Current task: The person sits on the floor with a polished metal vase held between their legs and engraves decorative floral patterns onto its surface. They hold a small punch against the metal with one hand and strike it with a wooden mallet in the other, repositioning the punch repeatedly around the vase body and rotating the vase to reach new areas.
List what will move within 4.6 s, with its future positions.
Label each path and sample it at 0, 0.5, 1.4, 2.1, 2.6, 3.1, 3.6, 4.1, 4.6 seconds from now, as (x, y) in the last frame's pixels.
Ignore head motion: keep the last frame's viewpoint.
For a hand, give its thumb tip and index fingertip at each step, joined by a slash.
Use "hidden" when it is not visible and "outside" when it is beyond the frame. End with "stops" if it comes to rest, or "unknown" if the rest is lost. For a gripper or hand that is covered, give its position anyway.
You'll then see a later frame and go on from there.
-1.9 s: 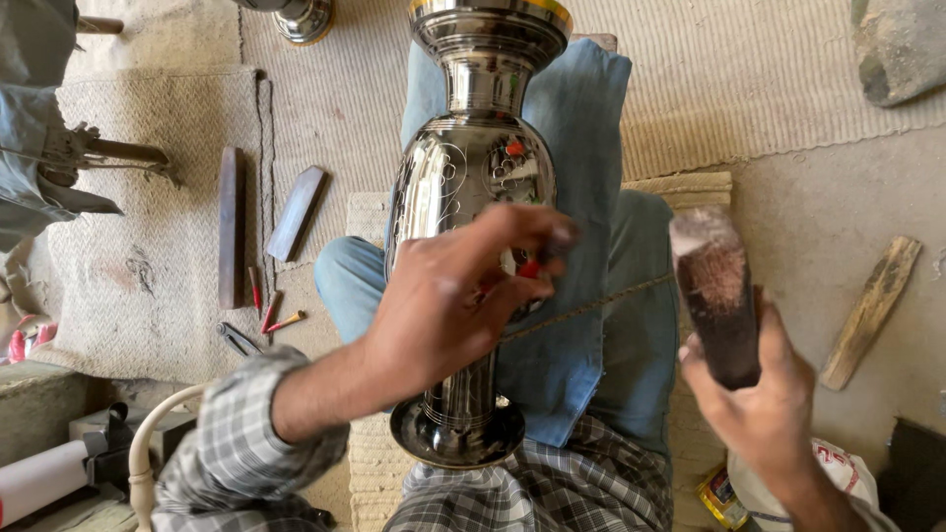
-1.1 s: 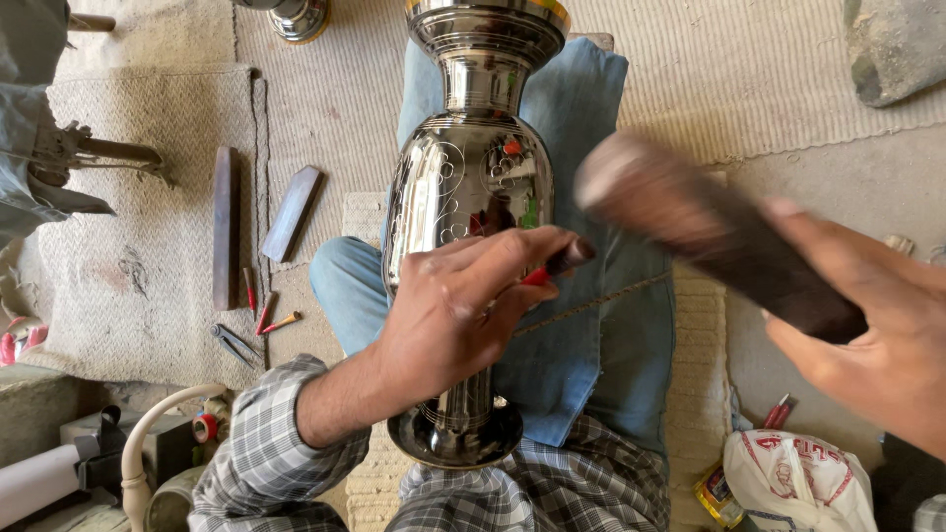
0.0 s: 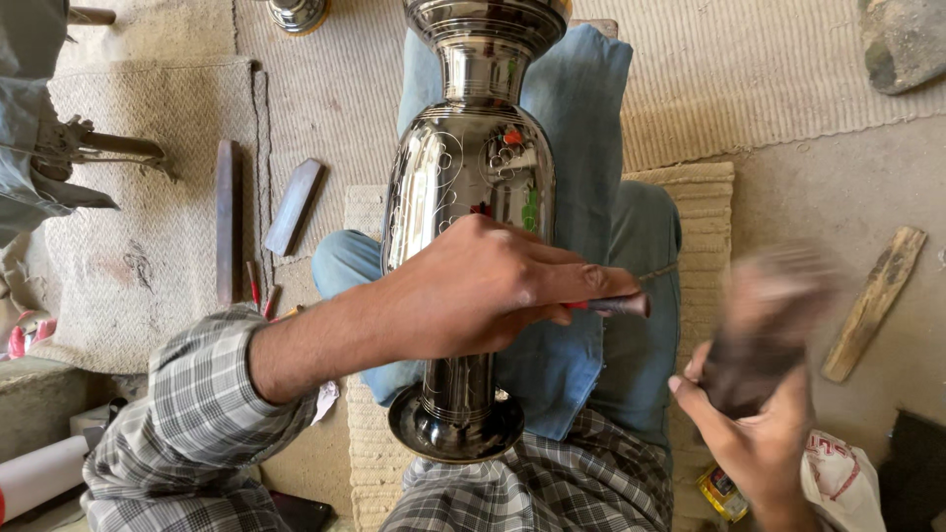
small red-banded metal punch: (603, 304) (600, 344) (609, 300) (601, 307) (570, 252) (517, 243) (488, 269) (486, 280) (478, 290)
dark wooden mallet stick: (766, 332) (740, 401) (734, 359) (791, 350) (720, 252) (702, 202) (650, 226) (693, 222) (682, 303)
left hand: (570, 318)/(636, 287) (561, 349)/(632, 344) (567, 319)/(645, 292) (569, 325)/(645, 297) (550, 271)/(591, 210) (516, 261)/(515, 204) (498, 267)/(473, 241) (509, 280)/(478, 271) (532, 296)/(466, 273)
right hand: (685, 377)/(722, 342) (646, 391)/(720, 372) (652, 386)/(700, 366) (697, 374)/(773, 339) (748, 316)/(812, 240) (781, 279)/(764, 151) (844, 282)/(721, 176) (881, 277)/(790, 158) (889, 361)/(719, 276)

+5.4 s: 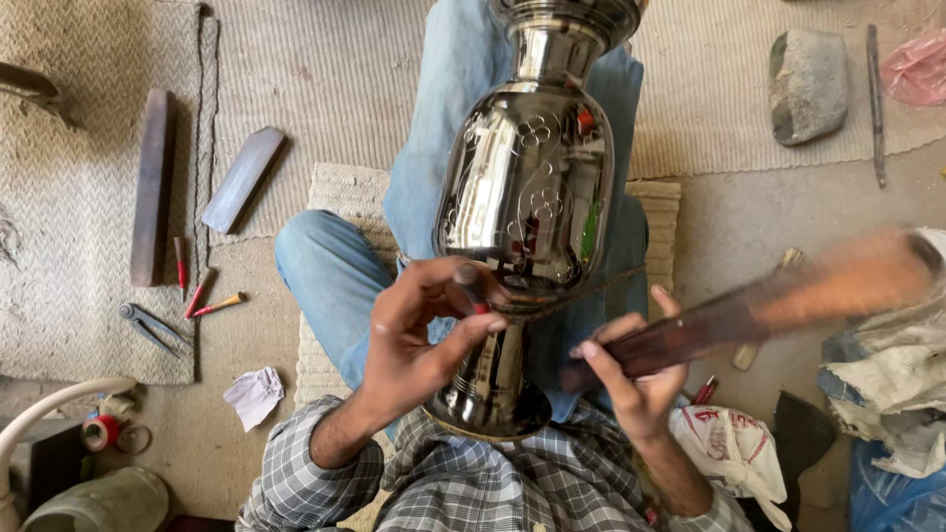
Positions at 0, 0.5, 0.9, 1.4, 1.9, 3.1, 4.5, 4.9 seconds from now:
small red-banded metal punch: (473, 291) (389, 312) (427, 346) (426, 347) (484, 251) (548, 251) (606, 269) (616, 273)
dark wooden mallet stick: (754, 313) (570, 357) (612, 363) (603, 360) (730, 400) (691, 261) (837, 303) (746, 281)
left hand: (494, 319)/(480, 272) (411, 317)/(371, 282) (440, 356)/(411, 319) (441, 360)/(415, 319) (497, 282)/(494, 222) (546, 253)/(579, 206) (581, 292)/(650, 239) (582, 297)/(660, 250)
right hand: (596, 345)/(649, 288) (517, 461)/(514, 398) (532, 439)/(547, 371) (536, 443)/(541, 373) (547, 355)/(598, 302) (770, 333)/(756, 269) (732, 336)/(778, 322) (714, 321)/(748, 293)

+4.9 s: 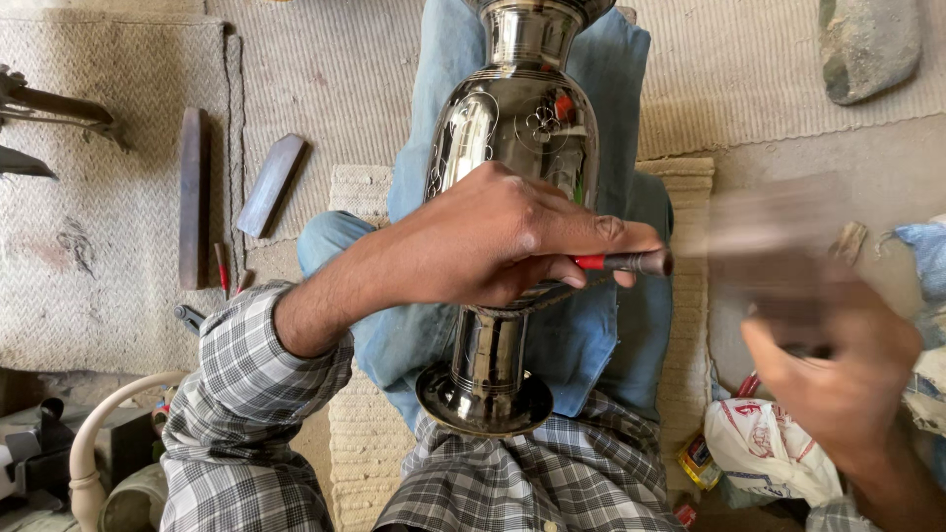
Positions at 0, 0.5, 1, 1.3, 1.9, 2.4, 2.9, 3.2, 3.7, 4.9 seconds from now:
small red-banded metal punch: (618, 262) (578, 243) (482, 254) (480, 251) (478, 247) (521, 238) (547, 257) (594, 269) (621, 315) (621, 298)
dark wooden mallet stick: (783, 263) (735, 242) (659, 171) (622, 260) (631, 165) (659, 181) (701, 239) (716, 290) (756, 356) (734, 350)
left hand: (585, 288)/(662, 235) (554, 262)/(593, 207) (502, 267)/(475, 230) (486, 303)/(387, 279) (505, 264)/(463, 239) (526, 260)/(513, 224) (537, 269)/(563, 223) (562, 284)/(627, 249) (581, 321)/(667, 311) (579, 307)/(674, 291)
right hand: (747, 308)/(785, 276) (782, 301)/(829, 208) (808, 260)/(772, 128) (791, 295)/(650, 228) (843, 235)/(766, 125) (802, 248)/(733, 141) (798, 329)/(775, 215) (767, 330)/(791, 277) (684, 365)/(744, 342) (726, 364)/(803, 338)

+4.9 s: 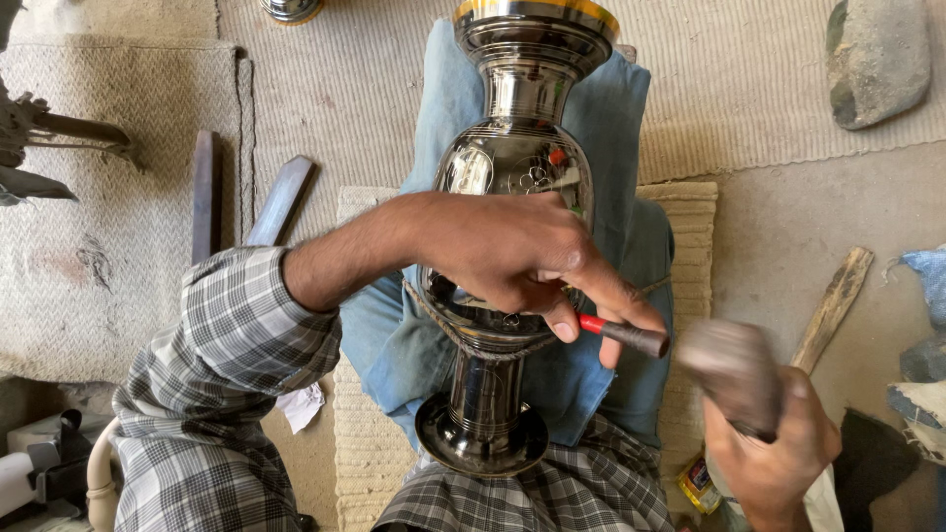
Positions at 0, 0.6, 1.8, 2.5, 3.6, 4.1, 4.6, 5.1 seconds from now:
small red-banded metal punch: (618, 332) (577, 257) hidden (495, 257) (599, 285) (615, 312) (532, 251) (511, 266)
dark wooden mallet stick: (735, 377) (864, 237) (659, 256) (657, 194) (864, 308) (853, 346) (768, 278) (817, 176)
left hand: (577, 340)/(670, 328) (559, 282)/(601, 215) (514, 296)/(467, 276) (519, 274)/(485, 230) (561, 307)/(626, 254) (572, 332)/(650, 279) (541, 282)/(543, 212) (527, 283)/(507, 232)
right hand: (727, 388)/(803, 370) (793, 316)/(852, 262) (836, 248)/(675, 211) (820, 221)/(701, 138) (764, 335)/(792, 337) (740, 363)/(765, 340) (746, 330)/(828, 264) (770, 287)/(813, 209)

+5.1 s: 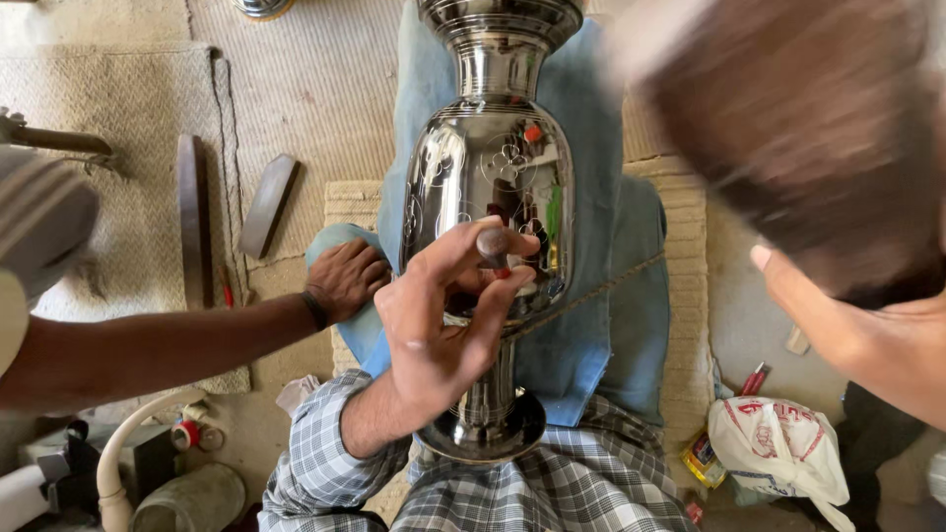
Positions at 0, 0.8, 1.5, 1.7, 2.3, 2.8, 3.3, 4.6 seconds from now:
small red-banded metal punch: (495, 253) (549, 248) (588, 270) (600, 283) (618, 319) (609, 349) (616, 332) (597, 278)
dark wooden mallet stick: (806, 140) (728, 208) (734, 260) (860, 295) (840, 333) (703, 383) (804, 428) (836, 425)
left hand: (513, 269)/(487, 218) (534, 280)/(550, 210) (565, 300)/(610, 234) (570, 302)/(626, 259) (558, 311)/(647, 306) (576, 346)/(661, 348) (576, 340)/(671, 342) (556, 290)/(629, 250)
right hand: (763, 258)/(803, 175) (786, 292)/(801, 162) (768, 330)/(789, 282) (776, 334)/(833, 303) (709, 364)/(798, 323) (678, 373)/(730, 361) (689, 376)/(785, 385) (755, 393)/(882, 389)

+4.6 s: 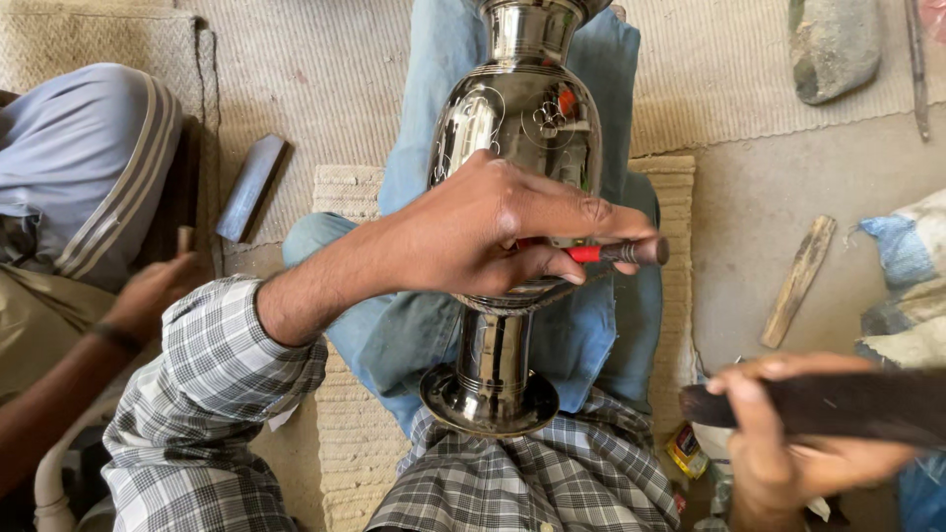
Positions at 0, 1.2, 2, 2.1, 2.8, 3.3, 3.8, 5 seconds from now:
small red-banded metal punch: (615, 253) (642, 290) (633, 265) (629, 246) (574, 205) (520, 200) (496, 234) (561, 318)
dark wooden mallet stick: (820, 406) (775, 355) (769, 285) (847, 272) (737, 175) (808, 93) (653, 169) (831, 283)
left hand: (568, 268)/(652, 221) (589, 301)/(687, 293) (588, 278)/(671, 241) (594, 264)/(667, 216) (549, 233)/(585, 155) (525, 228)/(519, 172) (511, 228)/(463, 208) (545, 338)/(581, 288)
right hand: (745, 379)/(861, 371) (696, 351)/(799, 345) (749, 342)/(821, 298) (761, 325)/(818, 296) (810, 246)/(818, 172) (844, 156)/(763, 99) (823, 173)/(693, 112) (745, 362)/(815, 308)

